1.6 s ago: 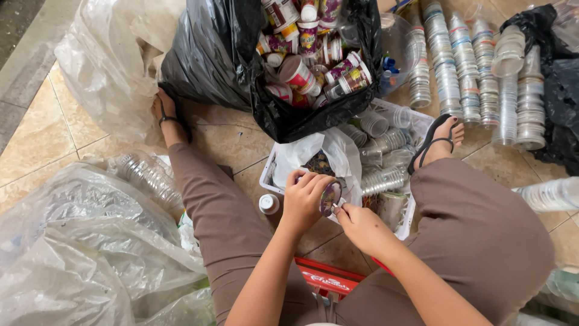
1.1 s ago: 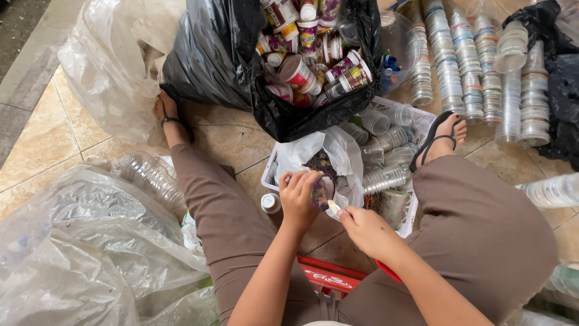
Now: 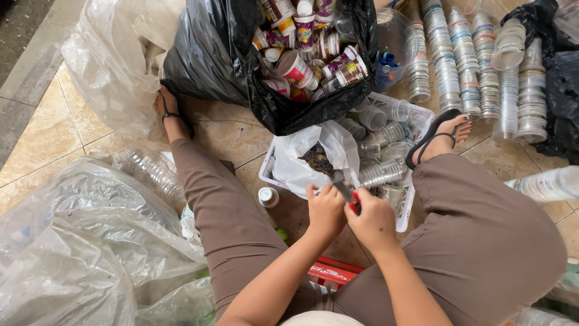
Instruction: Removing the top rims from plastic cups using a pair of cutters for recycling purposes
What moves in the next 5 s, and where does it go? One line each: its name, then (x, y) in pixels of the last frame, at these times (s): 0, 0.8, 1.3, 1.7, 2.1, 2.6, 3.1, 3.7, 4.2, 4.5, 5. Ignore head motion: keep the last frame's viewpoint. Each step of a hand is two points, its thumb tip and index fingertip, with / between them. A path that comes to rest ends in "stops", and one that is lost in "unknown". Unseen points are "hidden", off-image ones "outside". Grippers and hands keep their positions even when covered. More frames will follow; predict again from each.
purple printed plastic cup: (341, 202) (333, 200) (326, 197) (289, 184) (290, 182) (298, 178) (308, 178) (322, 181) (258, 151) stops
red utility knife: (352, 201) (360, 220) (360, 229) (380, 191) (357, 193) (363, 193) (360, 197) (353, 204) (360, 194) (356, 196) (364, 187)
left hand: (344, 195)/(347, 189) (348, 217)/(339, 196) (352, 214)/(348, 201) (317, 183)/(295, 166) (301, 175)/(289, 167) (281, 168)/(299, 163) (317, 174)/(302, 161) (338, 182)/(311, 167) (348, 193)/(372, 195) (354, 202)/(368, 201) (356, 200)/(370, 202)
right hand: (348, 206)/(355, 202) (345, 216)/(343, 220) (350, 208)/(345, 209) (365, 157)/(368, 158) (343, 175)/(349, 178) (368, 172)/(359, 165) (367, 180)/(356, 167) (359, 192)/(352, 176) (360, 198)/(373, 175) (357, 201)/(369, 182) (365, 192)/(373, 191)

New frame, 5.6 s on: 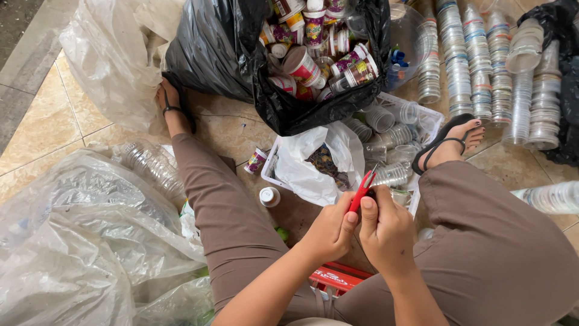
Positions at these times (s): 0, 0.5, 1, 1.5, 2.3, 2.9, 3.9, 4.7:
purple printed plastic cup: (256, 161) (256, 161) (256, 161) (255, 159) (240, 150) (346, 177) (389, 319) (365, 187)
red utility knife: (360, 196) (357, 194) (353, 202) (373, 195) (366, 218) (443, 226) (573, 259) (438, 171)
left hand: (359, 214)/(365, 203) (351, 209)/(365, 196) (339, 196)/(364, 210) (260, 163)/(256, 161) (246, 163)/(231, 155) (341, 201)/(325, 139) (371, 245)/(375, 176) (369, 197)/(364, 151)
right hand: (365, 199)/(368, 202) (367, 193)/(360, 200) (380, 183)/(374, 203) (387, 179)/(368, 180) (351, 228)/(340, 215) (462, 221)/(435, 200) (564, 257)/(543, 230) (424, 185)/(421, 155)

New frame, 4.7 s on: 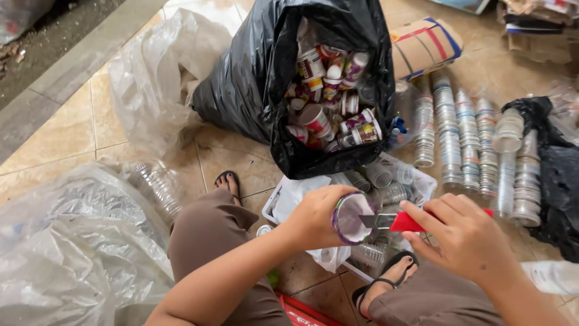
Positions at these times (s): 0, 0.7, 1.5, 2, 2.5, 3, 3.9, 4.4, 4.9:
purple printed plastic cup: (351, 218) (357, 176) (357, 181) (357, 184) (361, 192) (359, 202) (360, 207) (369, 200) (370, 189)
red utility knife: (420, 220) (418, 222) (415, 224) (408, 221) (409, 220) (413, 226) (417, 230) (401, 230) (417, 185)
left hand: (356, 233)/(356, 191) (354, 235)/(360, 196) (347, 228)/(356, 190) (343, 231)/(353, 191) (352, 242)/(358, 200) (345, 256)/(360, 212) (340, 267)/(361, 226) (351, 253)/(363, 221) (363, 236)/(367, 204)
right hand: (407, 230)/(407, 203) (407, 233)/(403, 208) (404, 233)/(403, 207) (394, 228)/(395, 202) (397, 230)/(393, 204) (399, 233)/(396, 209) (406, 238)/(401, 212) (374, 252)/(385, 243) (399, 179)/(404, 188)

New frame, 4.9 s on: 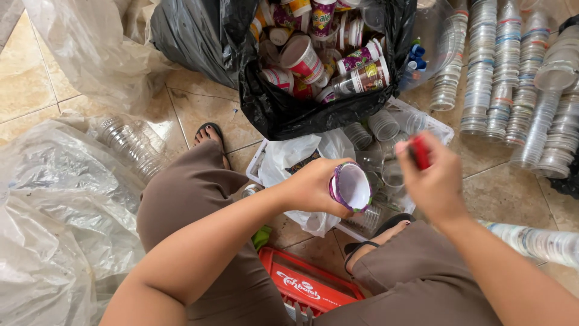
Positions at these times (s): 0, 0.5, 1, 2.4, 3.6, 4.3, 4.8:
purple printed plastic cup: (349, 187) (323, 140) (343, 164) (365, 146) (361, 139) (359, 144) (357, 144)
red utility knife: (420, 153) (391, 186) (403, 172) (421, 158) (411, 163) stops
left hand: (353, 216)/(359, 177) (345, 156)/(326, 119) (354, 183)/(350, 136) (348, 162)/(348, 154) (346, 150)/(343, 144) (345, 150)/(347, 139) (346, 153)/(348, 142)
right hand: (399, 146)/(403, 157) (361, 182)/(361, 181) (372, 165)/(367, 159) (387, 150)/(396, 149) (380, 159)/(392, 154) (382, 159)/(392, 153) (377, 161)/(388, 155)

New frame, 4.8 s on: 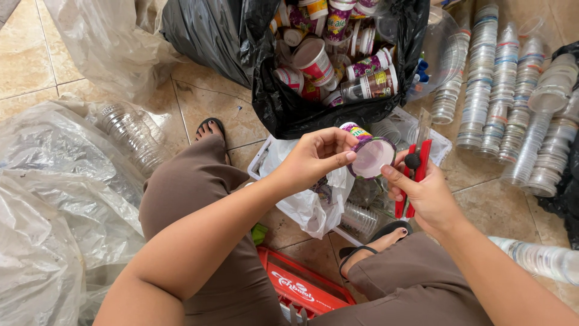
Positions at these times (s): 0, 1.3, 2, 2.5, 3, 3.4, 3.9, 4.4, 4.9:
purple printed plastic cup: (366, 149) (343, 133) (342, 137) (339, 144) (342, 141) (352, 142) (369, 150) (367, 139) (389, 195)
red utility knife: (414, 170) (390, 202) (391, 198) (389, 206) (386, 205) (394, 209) (405, 221) (405, 222) (431, 192)
left hand: (356, 157)/(358, 146) (344, 142)/(345, 146) (345, 144)/(343, 147) (345, 147)/(343, 150) (341, 158)/(350, 150) (347, 160)/(354, 154) (358, 164)/(366, 158) (367, 166)/(374, 160) (378, 178)/(379, 166)
right hand: (384, 167)/(395, 163) (394, 175)/(377, 180) (397, 168)/(380, 178) (392, 180)/(378, 184) (384, 186)/(373, 183) (395, 184)/(379, 188) (412, 189)/(391, 203) (413, 191)/(391, 200) (402, 190)/(409, 184)

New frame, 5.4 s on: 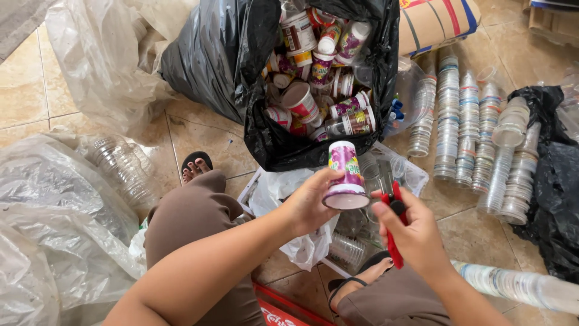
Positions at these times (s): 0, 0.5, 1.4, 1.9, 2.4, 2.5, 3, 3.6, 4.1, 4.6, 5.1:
purple printed plastic cup: (345, 174) (326, 159) (331, 165) (329, 164) (324, 162) (322, 156) (322, 156) stops
red utility knife: (393, 217) (380, 247) (387, 251) (385, 250) (378, 245) (379, 244) (387, 243) (388, 241) (386, 241) stops
left hand: (337, 171)/(357, 174) (322, 161)/(323, 147) (338, 172)/(318, 150) (336, 167)/(314, 148) (329, 161)/(307, 145) (328, 155)/(306, 140) (319, 152)/(320, 142) (320, 150)/(313, 140) (325, 153)/(315, 144) (326, 153)/(306, 137) (313, 149)/(306, 138)
right hand: (378, 207)/(372, 196) (378, 216)/(355, 216) (381, 215)/(360, 218) (381, 214)/(358, 218) (372, 219)/(355, 218) (374, 217)/(356, 217) (385, 207)/(359, 218) (385, 205)/(358, 216) (382, 205)/(357, 217) (379, 210)/(357, 217) (374, 214)/(355, 219)

